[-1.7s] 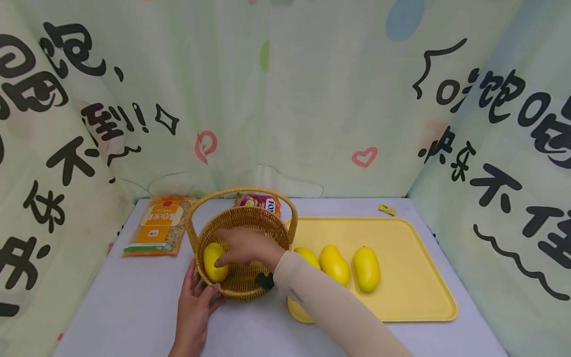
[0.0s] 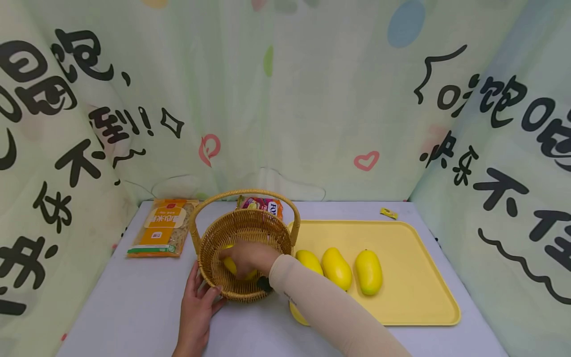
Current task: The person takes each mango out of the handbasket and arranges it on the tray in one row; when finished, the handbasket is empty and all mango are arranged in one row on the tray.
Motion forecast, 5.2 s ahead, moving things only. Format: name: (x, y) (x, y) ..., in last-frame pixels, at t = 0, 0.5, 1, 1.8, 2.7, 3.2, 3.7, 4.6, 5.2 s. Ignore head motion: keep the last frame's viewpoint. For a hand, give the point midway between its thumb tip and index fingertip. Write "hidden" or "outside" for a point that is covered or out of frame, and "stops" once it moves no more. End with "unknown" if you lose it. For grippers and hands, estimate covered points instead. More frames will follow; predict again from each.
yellow mango: (238, 264) (244, 266) (249, 269) (250, 260) (266, 251) (298, 256) (340, 256) (388, 270) (409, 280)
right hand: (238, 268) (245, 271) (249, 276) (247, 262) (262, 248) (296, 252) (338, 252) (384, 260) (402, 269)

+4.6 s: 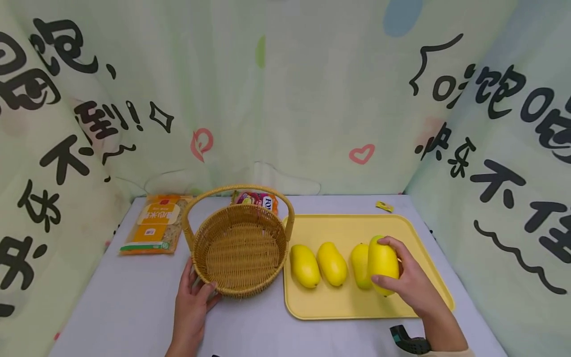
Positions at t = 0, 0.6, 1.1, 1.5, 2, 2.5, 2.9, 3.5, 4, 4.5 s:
yellow mango: (383, 265) (404, 273) (398, 267) (394, 263) stops
right hand: (379, 254) (397, 262) (392, 259) (387, 257) (386, 255) (386, 256) (389, 264) (362, 284) (322, 301) (315, 288)

